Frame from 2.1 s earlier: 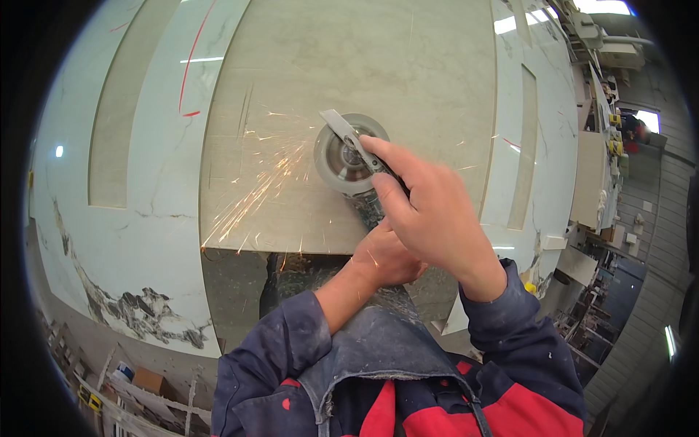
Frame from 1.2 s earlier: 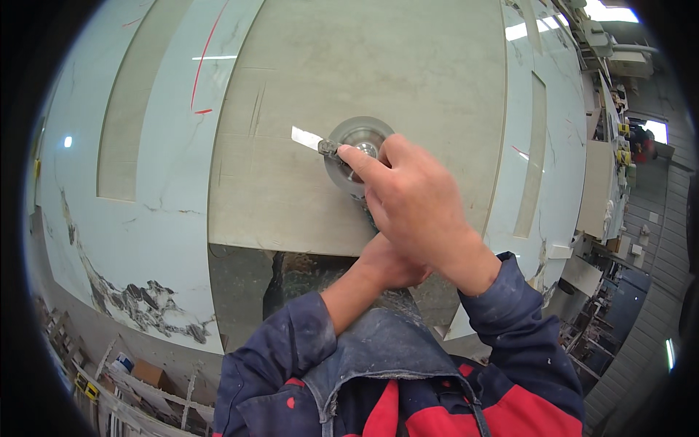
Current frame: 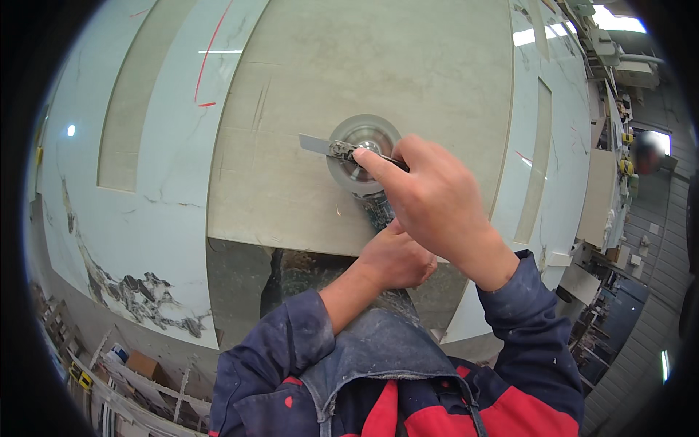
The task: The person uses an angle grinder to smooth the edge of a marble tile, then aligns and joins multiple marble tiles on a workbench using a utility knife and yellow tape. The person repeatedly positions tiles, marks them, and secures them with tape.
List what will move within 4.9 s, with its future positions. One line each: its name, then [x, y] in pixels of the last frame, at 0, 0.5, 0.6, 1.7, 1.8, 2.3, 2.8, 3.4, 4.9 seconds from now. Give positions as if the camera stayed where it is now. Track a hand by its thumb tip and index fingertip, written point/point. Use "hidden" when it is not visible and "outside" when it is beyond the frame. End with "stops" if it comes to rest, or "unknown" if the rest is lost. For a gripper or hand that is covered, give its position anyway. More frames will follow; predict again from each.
black utility knife: [349, 153] [401, 186] [404, 184] [409, 171] [394, 170] [415, 141] [421, 174] [420, 191] [425, 195]
right hand: [401, 180]/[366, 153] [439, 218]/[421, 187] [445, 210]/[423, 180] [440, 206]/[429, 174] [427, 201]/[412, 172] [425, 161]/[414, 131] [437, 198]/[428, 172] [433, 213]/[425, 184] [445, 225]/[442, 197]

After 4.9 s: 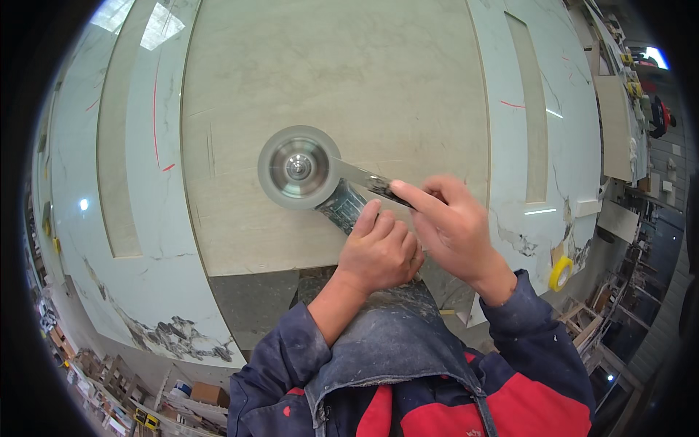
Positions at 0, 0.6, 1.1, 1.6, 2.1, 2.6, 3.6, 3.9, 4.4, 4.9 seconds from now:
black utility knife: [387, 188] [383, 193] [360, 176] [389, 196] [373, 177] [395, 197] [403, 190] [358, 174] [438, 197] [434, 236]
left hand: [415, 244]/[406, 239] [416, 241]/[406, 237] [417, 240]/[412, 231] [415, 241]/[404, 240] [414, 240]/[406, 233] [415, 240]/[406, 236] [413, 241]/[401, 242] [414, 240]/[410, 229] [407, 241]/[400, 241] [379, 261]/[400, 228]
right hand: [422, 213]/[402, 187] [416, 213]/[397, 191] [399, 195]/[375, 172] [426, 215]/[404, 194] [395, 199]/[374, 167] [421, 218]/[402, 190] [424, 215]/[411, 185] [397, 194]/[375, 174] [451, 222]/[444, 194] [415, 259]/[428, 254]

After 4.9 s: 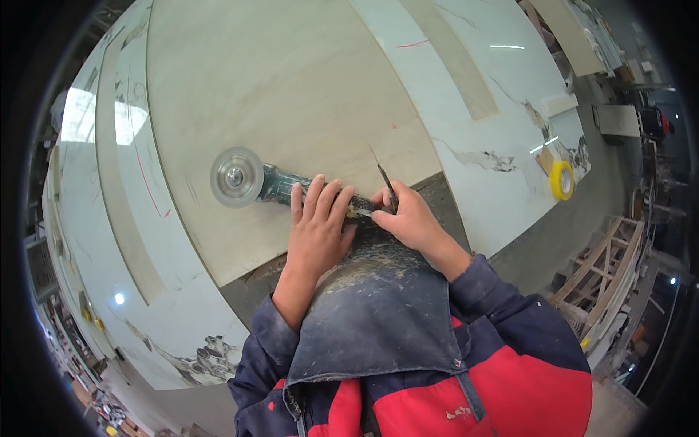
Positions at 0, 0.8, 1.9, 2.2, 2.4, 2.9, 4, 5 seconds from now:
black utility knife: [388, 186] [370, 197] [355, 201] [349, 198] [396, 187] [396, 327] outside outside
left hand: [350, 228]/[349, 189] [346, 223]/[345, 189] [347, 224]/[345, 187] [344, 223]/[345, 187] [345, 222]/[344, 186] [334, 303]/[326, 281] outside outside
right hand: [379, 213]/[390, 205] [371, 215]/[378, 210] [362, 209]/[373, 196] [368, 203]/[376, 192] [397, 209]/[408, 203] [383, 337]/[390, 323] outside outside

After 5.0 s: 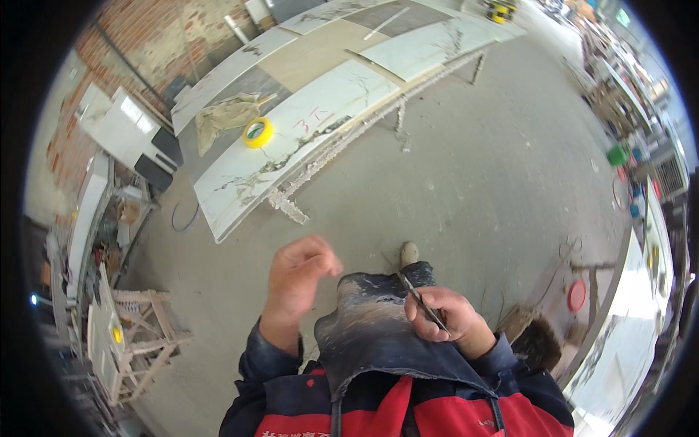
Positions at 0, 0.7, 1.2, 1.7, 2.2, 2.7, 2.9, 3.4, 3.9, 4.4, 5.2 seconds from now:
black utility knife: [422, 304] [417, 143] [426, 103] [419, 89] [412, 91] [416, 89] [418, 89] [433, 104] [426, 120] [430, 119] [419, 131]
white marble tile marked 3 with taped edge strip: [293, 137] [293, 137] [293, 137] [321, 135] [312, 136] [299, 139] [297, 141] [296, 149] [292, 149] [288, 154] [316, 145]
left hand: [329, 262]/[330, 263] [309, 219]/[312, 220] [245, 231]/[232, 233] [223, 268]/[217, 272] [225, 283]/[217, 289] [228, 273]/[221, 279] [226, 272]/[223, 278] [219, 274]/[227, 284] [221, 270]/[226, 271] [224, 270]/[226, 275] [241, 260]/[255, 259]
right hand: [426, 293]/[409, 314] [410, 138]/[402, 141] [421, 108]/[423, 112] [413, 92]/[420, 96] [410, 98]/[416, 101] [413, 96]/[422, 99] [415, 97]/[424, 100] [419, 106]/[429, 112] [419, 103]/[418, 109] [422, 104]/[420, 111] [412, 114]/[411, 125]

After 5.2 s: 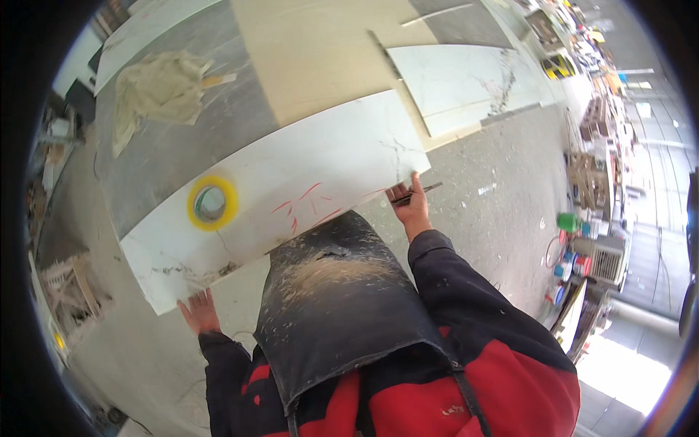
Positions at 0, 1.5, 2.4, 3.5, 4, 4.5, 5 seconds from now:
black utility knife: [413, 194] [428, 140] hidden [425, 186] [422, 190] [426, 191] [445, 213]
white marble tile marked 3 with taped edge strip: [282, 197] [256, 203] [277, 207] [286, 200] [287, 199] [286, 200] [307, 187]
left hand: [177, 301]/[189, 290] [164, 299]/[161, 308] [152, 291]/[152, 291] [145, 312]/[153, 309] [147, 308]/[154, 304] [149, 313]/[158, 307] [154, 314]/[160, 310]
right hand: [416, 173]/[406, 177] [423, 138]/[427, 145] [421, 147]/[425, 152] [423, 171]/[417, 172] [425, 173]/[418, 167] [426, 175]/[420, 169] [451, 200]/[441, 198]

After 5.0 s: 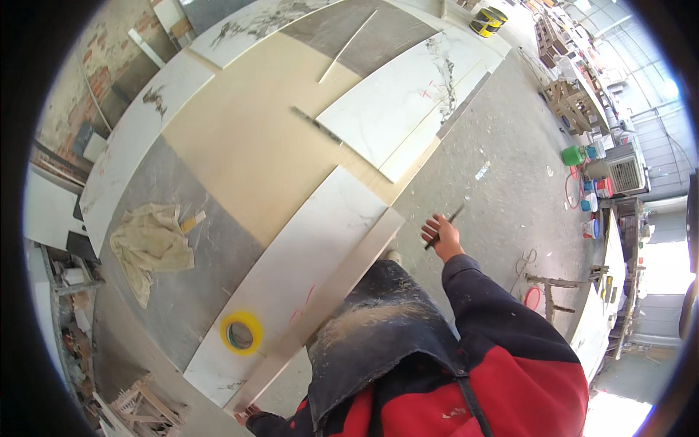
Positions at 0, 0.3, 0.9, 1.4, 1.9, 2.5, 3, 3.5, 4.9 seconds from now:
black utility knife: [442, 229] [465, 240] [504, 180] [514, 137] [481, 71] [484, 58] [468, 52] [474, 57] [480, 69]
white marble tile marked 3 with taped edge strip: [300, 284] [318, 261] stops
white marble tile marked 4 with taped edge strip: [395, 107] [395, 107] [395, 107] [395, 107] [412, 103] [415, 95] [405, 103] [414, 112] [411, 133]
left hand: [230, 410]/[234, 405] [231, 401]/[233, 405] [335, 186]/[335, 188] [253, 181]/[247, 180] [358, 221]/[344, 235] [338, 225]/[334, 236] [324, 216]/[327, 223] [366, 214]/[365, 224] [377, 239]/[370, 242]
right hand: [441, 216]/[433, 217] [464, 229]/[456, 233] [501, 170]/[494, 173] [509, 128]/[504, 133] [478, 71]/[478, 74] [480, 59]/[478, 63] [466, 56]/[467, 60] [472, 60]/[475, 64] [478, 72]/[479, 75]

